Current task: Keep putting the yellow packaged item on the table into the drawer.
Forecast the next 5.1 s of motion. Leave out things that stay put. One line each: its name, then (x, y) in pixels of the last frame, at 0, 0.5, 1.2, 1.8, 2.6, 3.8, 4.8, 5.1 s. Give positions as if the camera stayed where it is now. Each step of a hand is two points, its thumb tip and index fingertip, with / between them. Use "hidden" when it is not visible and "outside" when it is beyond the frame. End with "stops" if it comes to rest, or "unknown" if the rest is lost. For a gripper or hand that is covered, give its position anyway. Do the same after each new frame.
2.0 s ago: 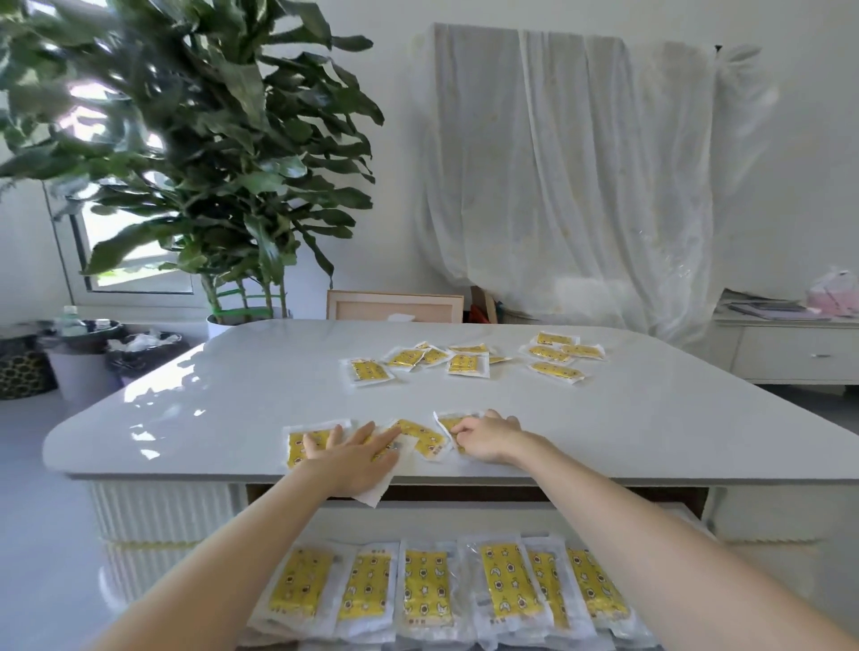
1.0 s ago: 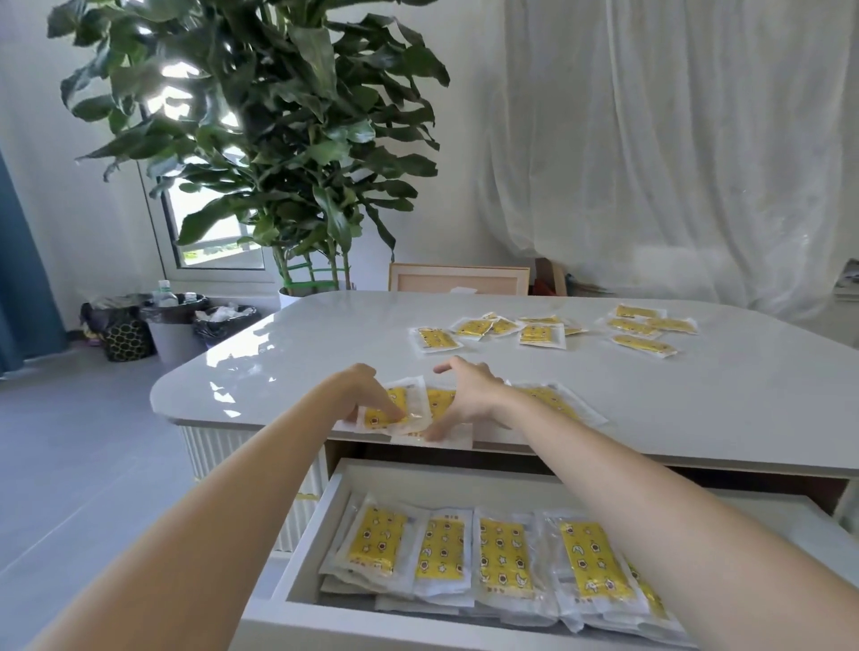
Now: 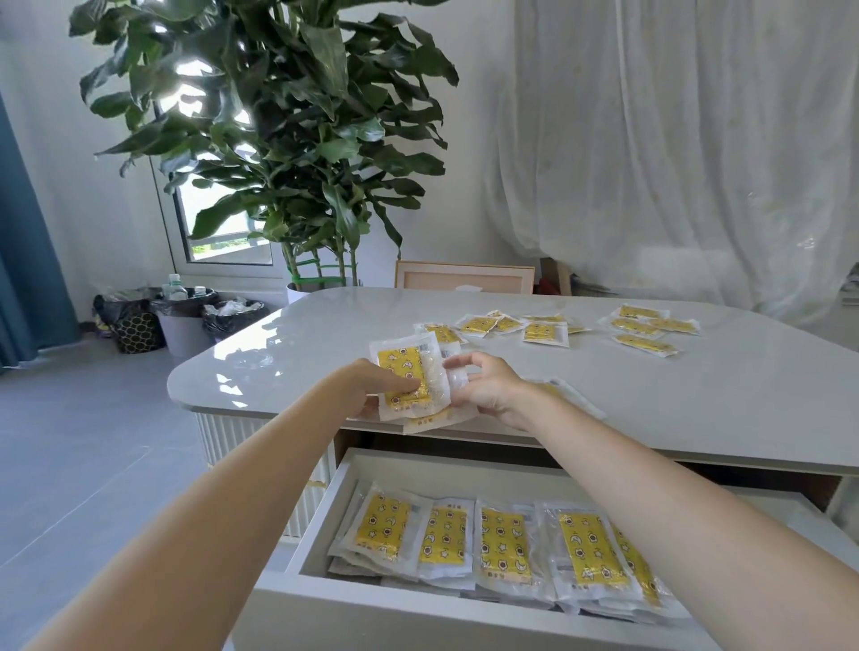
yellow packet in clear wrapper: (404, 377) (401, 432) (453, 523) (460, 547) (462, 547) (460, 536) stops
yellow packet in clear wrapper: (440, 407) (475, 438) (534, 516) (549, 539) (555, 552) (561, 559) stops
yellow packet in clear wrapper: (497, 396) (497, 396) (497, 396) (497, 396) (497, 396) (496, 396) (573, 463) (598, 539)
yellow packet in clear wrapper: (552, 397) (552, 397) (552, 397) (552, 397) (552, 397) (532, 386) (633, 450) (693, 546)
left hand: (424, 386)/(407, 387) (401, 439)/(406, 440) (441, 519)/(443, 523) (482, 552)/(474, 491) (494, 577)/(474, 519) (507, 396)/(471, 365) (568, 458)/(557, 435) (601, 528)/(600, 491)
right hand: (447, 404)/(439, 367) (489, 425)/(487, 415) (560, 509)/(550, 499) (584, 539)/(564, 527) (576, 590)/(539, 526) (526, 393)/(539, 372) (650, 475)/(635, 451) (724, 547)/(717, 544)

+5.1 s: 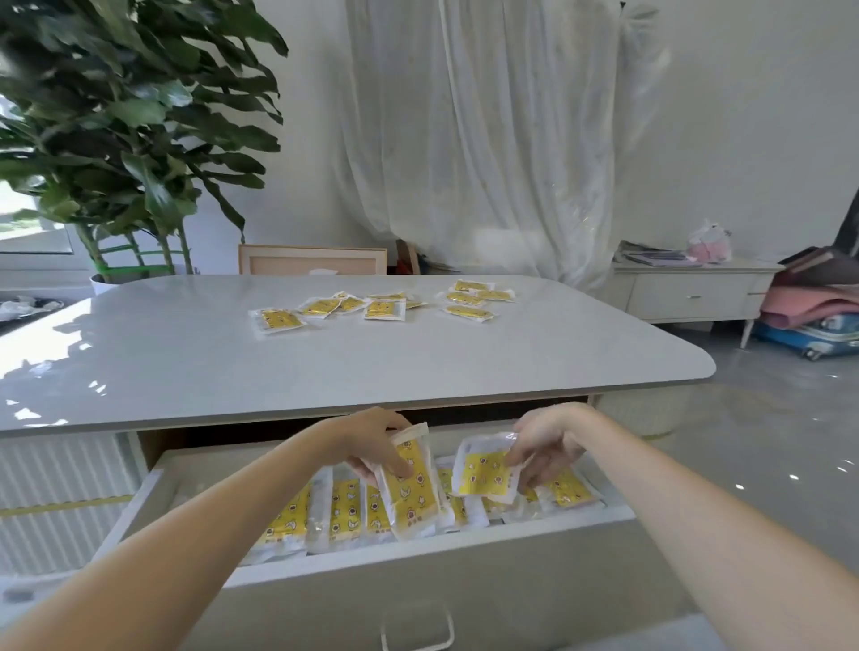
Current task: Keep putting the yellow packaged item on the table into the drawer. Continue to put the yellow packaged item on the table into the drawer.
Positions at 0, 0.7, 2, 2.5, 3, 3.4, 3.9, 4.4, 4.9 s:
yellow packet in clear wrapper: (411, 483) (465, 489) (500, 494) stops
yellow packet in clear wrapper: (486, 472) (512, 501) (549, 479) (544, 473) (548, 480) stops
left hand: (411, 474)/(416, 444) (459, 482)/(463, 445) (467, 474)/(471, 455) (463, 472)/(469, 453) (439, 444)/(447, 430) (361, 365)/(371, 353) (310, 327)/(306, 304) (336, 315)/(331, 295) (333, 326)/(328, 314)
right hand: (508, 468)/(505, 467) (489, 453)/(487, 465) (536, 537)/(541, 543) (541, 527)/(518, 523) (517, 466)/(503, 465) (484, 380)/(465, 374) (402, 330)/(395, 314) (348, 320)/(353, 297) (348, 326)/(350, 315)

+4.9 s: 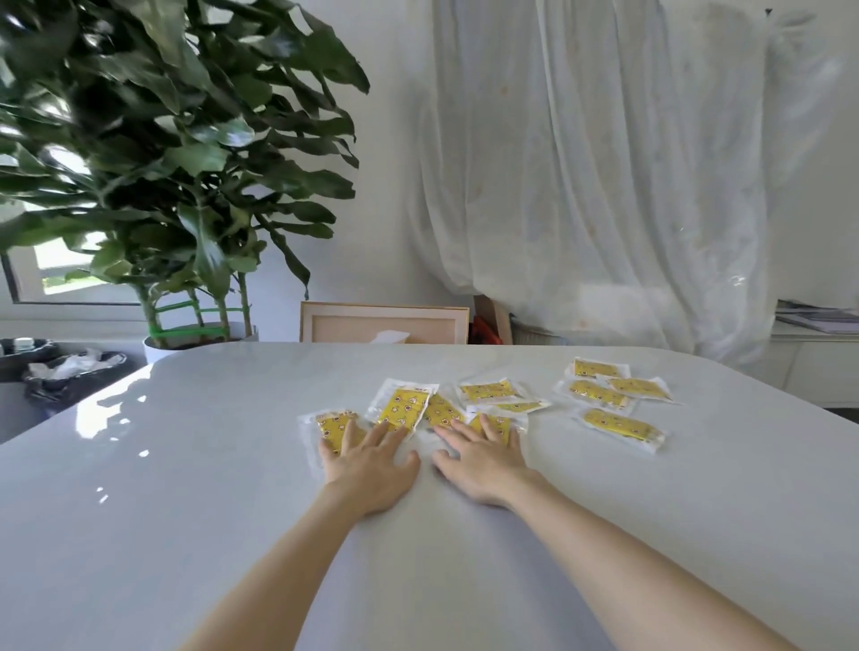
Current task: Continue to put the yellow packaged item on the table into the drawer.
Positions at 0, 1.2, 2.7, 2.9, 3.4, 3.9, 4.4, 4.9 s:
yellow packet in clear wrapper: (338, 432) (291, 609) outside outside outside outside outside outside
yellow packet in clear wrapper: (403, 409) (400, 603) (431, 580) outside outside outside outside outside
yellow packet in clear wrapper: (442, 413) (452, 526) outside outside outside outside outside outside
yellow packet in clear wrapper: (494, 430) (605, 622) stops
left hand: (416, 448)/(405, 419) (273, 592)/(256, 509) outside/(290, 628) outside outside outside outside outside
right hand: (438, 448)/(436, 421) (400, 562)/(473, 526) (416, 602)/(437, 579) outside outside outside outside outside

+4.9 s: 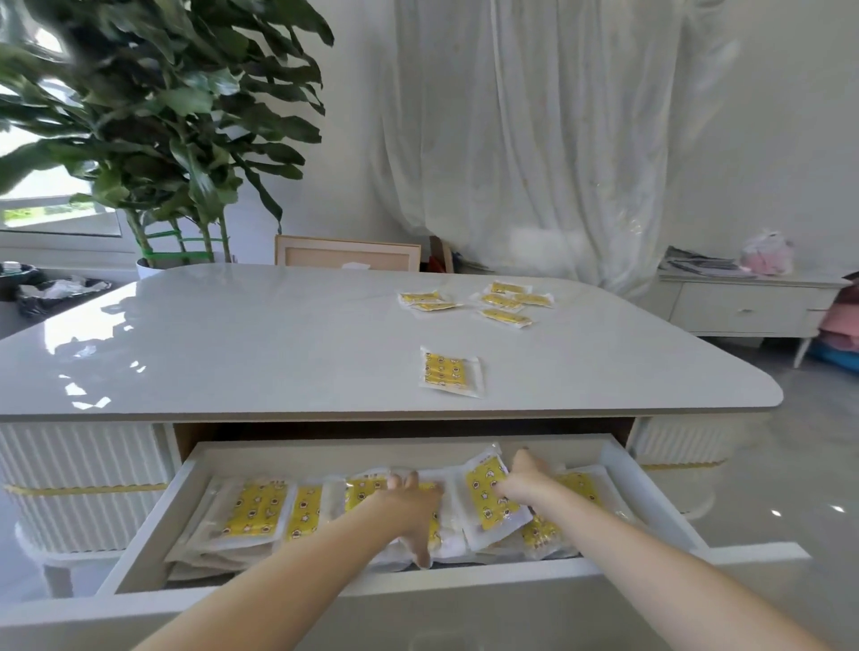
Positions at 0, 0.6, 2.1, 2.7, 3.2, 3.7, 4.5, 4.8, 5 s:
yellow packet in clear wrapper: (491, 491) (481, 506) hidden hidden hidden hidden hidden (485, 497) (485, 497)
yellow packet in clear wrapper: (446, 370) (446, 370) (455, 378) (443, 326) (445, 337) (418, 350) (399, 353) (383, 360) (371, 372)
yellow packet in clear wrapper: (420, 297) (420, 297) (420, 297) (422, 292) (427, 298) (395, 313) (382, 319) (359, 325) (357, 334)
yellow packet in clear wrapper: (435, 306) (435, 306) (435, 306) (435, 306) (435, 306) (435, 306) (433, 305) (430, 313) (427, 326)
left hand: (426, 562)/(442, 479) (426, 559)/(439, 496) (468, 374)/(463, 349) (449, 311)/(441, 291) (452, 323)/(442, 314) (425, 331)/(412, 324) (401, 328)/(391, 315) (383, 333)/(367, 321) (376, 344)/(360, 330)
right hand: (503, 492)/(517, 462) (505, 556)/(487, 490) (507, 334)/(505, 317) (484, 318)/(490, 306) (486, 325)/(481, 316) (480, 317)/(472, 311) (425, 317)/(424, 315) (424, 328)/(423, 326) (420, 343)/(421, 340)

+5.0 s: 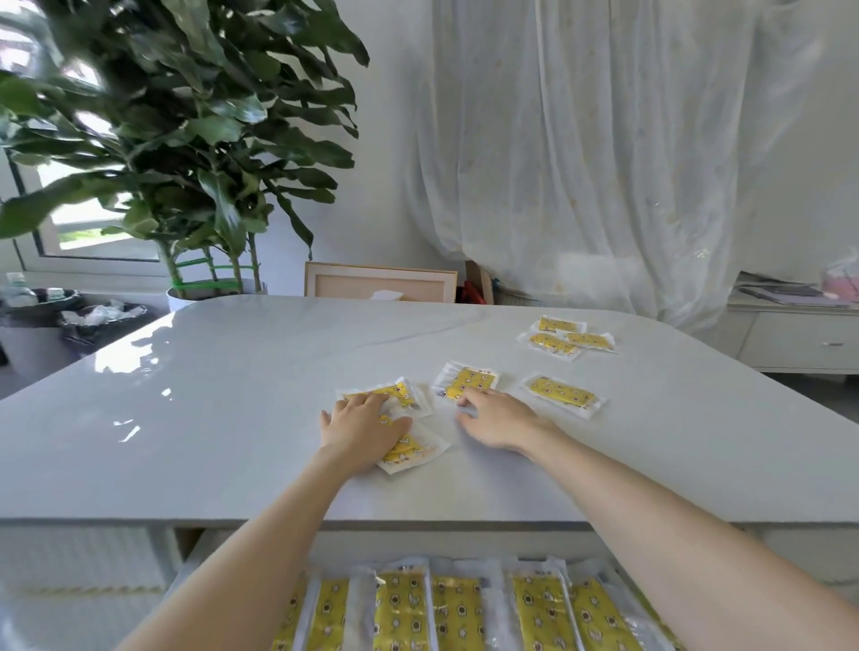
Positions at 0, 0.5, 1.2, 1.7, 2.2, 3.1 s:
yellow packet in clear wrapper: (400, 446) (379, 501) (362, 503) (329, 483) (249, 443) (301, 502)
yellow packet in clear wrapper: (384, 397) (386, 444) (393, 450) (393, 450) (377, 459) (434, 555)
yellow packet in clear wrapper: (468, 385) (484, 489) (478, 483) (507, 448) (371, 468) (440, 615)
left hand: (407, 415)/(387, 392) (404, 478)/(387, 434) (405, 522)/(369, 420) (342, 505)/(319, 395) (263, 454)/(244, 434) (313, 498)/(310, 479)
right hand: (460, 410)/(461, 403) (482, 489)/(470, 467) (447, 464)/(495, 412) (505, 424)/(538, 383) (370, 411)/(409, 425) (420, 486)/(443, 500)

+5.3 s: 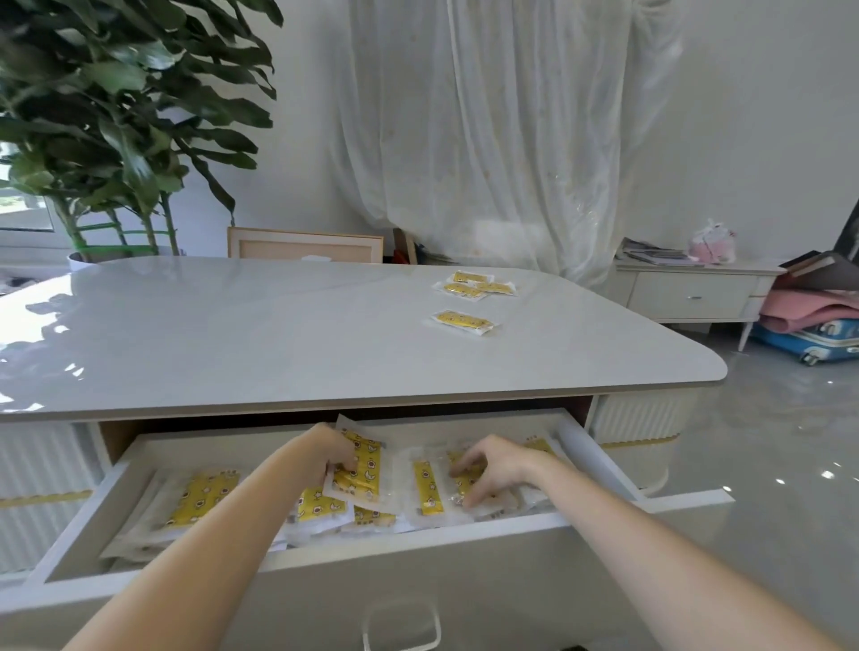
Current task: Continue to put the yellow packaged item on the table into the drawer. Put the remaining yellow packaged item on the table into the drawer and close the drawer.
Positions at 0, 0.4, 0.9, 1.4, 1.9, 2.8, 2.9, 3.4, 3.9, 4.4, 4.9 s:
yellow packet in clear wrapper: (357, 466) (357, 493) (362, 500) (366, 505) (357, 511) hidden hidden hidden hidden hidden hidden
yellow packet in clear wrapper: (462, 321) (462, 321) (462, 321) (462, 321) (462, 321) (463, 314) (464, 314) (435, 306) (437, 302) (411, 304) (405, 300)
yellow packet in clear wrapper: (463, 290) (463, 290) (463, 290) (463, 290) (463, 290) (463, 290) (463, 290) (459, 289) (454, 288) (444, 295) (448, 296)
yellow packet in clear wrapper: (494, 287) (494, 287) (494, 287) (494, 287) (494, 287) (494, 287) (494, 287) (500, 287) (498, 290) (489, 297) (469, 307)
left hand: (350, 476)/(341, 453) (365, 497)/(345, 434) (365, 544)/(387, 469) (382, 542)/(394, 466) (402, 470)/(404, 458) (452, 323)/(461, 299) (456, 318)/(466, 307) (422, 305)/(427, 299) (421, 301)/(437, 295) (408, 303)/(409, 305) (423, 293)/(420, 282)
right hand: (461, 504)/(448, 469) (484, 523)/(438, 466) (464, 533)/(443, 475) (453, 534)/(458, 498) (445, 446)/(445, 446) (492, 295)/(501, 293) (488, 294)/(496, 290) (464, 287)/(470, 278) (452, 288)/(459, 283) (444, 296)/(447, 298) (466, 282)/(469, 275)

